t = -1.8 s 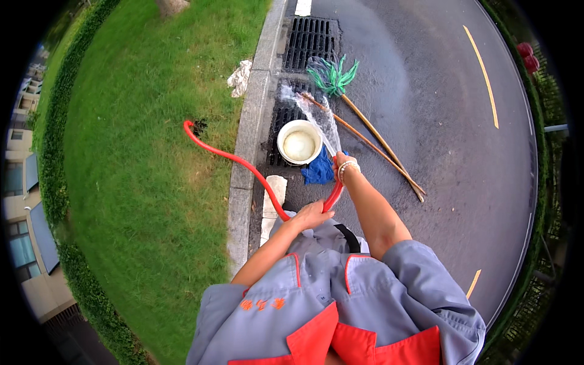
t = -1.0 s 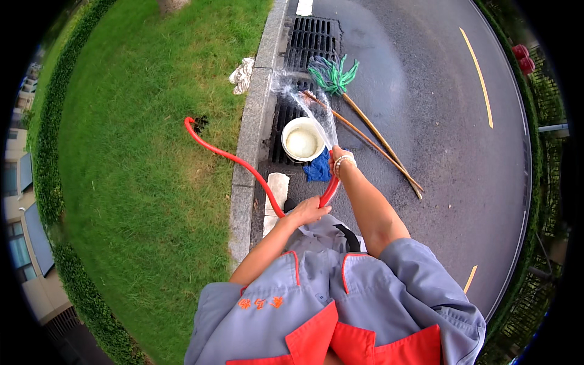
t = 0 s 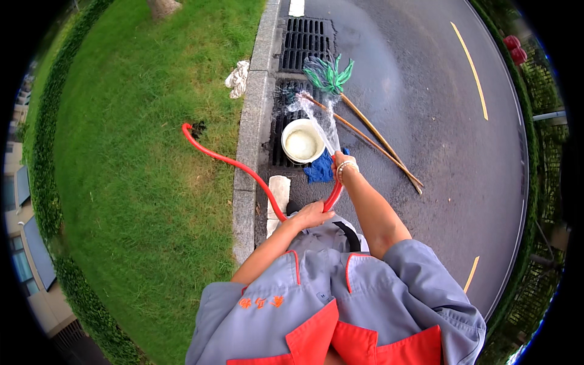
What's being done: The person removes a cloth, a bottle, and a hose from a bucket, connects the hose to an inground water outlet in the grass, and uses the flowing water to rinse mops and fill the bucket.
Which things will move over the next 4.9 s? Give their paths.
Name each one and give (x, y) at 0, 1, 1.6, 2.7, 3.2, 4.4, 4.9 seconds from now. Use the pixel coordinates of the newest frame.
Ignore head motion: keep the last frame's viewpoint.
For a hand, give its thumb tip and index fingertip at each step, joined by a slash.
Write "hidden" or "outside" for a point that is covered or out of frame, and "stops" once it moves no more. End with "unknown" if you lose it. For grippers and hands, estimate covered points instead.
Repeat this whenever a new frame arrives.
red garden hose: (262, 183) (263, 181) (271, 171) (300, 120) (290, 107) (289, 116) (292, 123)
left hand: (333, 213)/(326, 210) (337, 212)/(327, 211) (351, 196)/(342, 197) (361, 138)/(355, 121) (310, 115)/(304, 101) (296, 117)/(284, 112) (343, 137)/(333, 120)
right hand: (338, 153)/(334, 161) (341, 153)/(337, 161) (352, 141)/(349, 149) (359, 105)/(355, 110) (330, 108)/(329, 110) (345, 114)/(345, 117) (334, 113)/(332, 116)

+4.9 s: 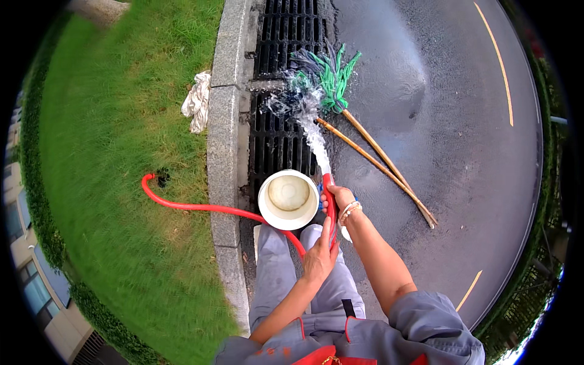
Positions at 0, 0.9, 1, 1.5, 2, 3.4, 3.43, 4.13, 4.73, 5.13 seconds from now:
red garden hose: (260, 219) (232, 280) (232, 286) (241, 284) (250, 287) (225, 270) (224, 270) (222, 268) stops
left hand: (336, 244)/(322, 219) (316, 270)/(316, 284) (314, 271)/(315, 284) (314, 259)/(318, 276) (321, 252)/(325, 266) (297, 244)/(295, 261) (297, 244)/(295, 261) (293, 240)/(291, 258) stops
right hand: (328, 184)/(324, 192) (319, 274)/(311, 287) (320, 276)/(311, 289) (320, 269)/(312, 282) (327, 259)/(318, 277) (301, 249)/(291, 270) (301, 249)/(291, 269) (296, 247)/(287, 264) stops

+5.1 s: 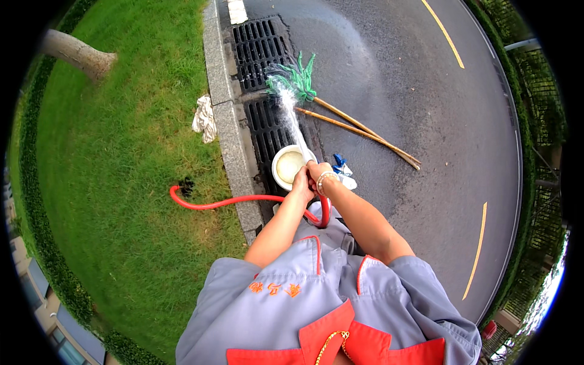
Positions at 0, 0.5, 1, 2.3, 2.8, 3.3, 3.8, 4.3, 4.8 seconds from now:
left hand: (308, 164)/(310, 173) (313, 164)/(314, 172) (311, 158)/(312, 167) (311, 152)/(313, 160) (325, 148)/(325, 158) (314, 143)/(317, 152) (323, 151)/(328, 160) (321, 150)/(330, 155) (316, 152)/(324, 168)
right hand: (311, 162)/(309, 176) (315, 162)/(313, 176) (311, 154)/(312, 169) (313, 149)/(312, 162) (324, 150)/(322, 163) (315, 145)/(317, 158) (325, 153)/(324, 165) (321, 151)/(322, 164) (324, 155)/(323, 167)

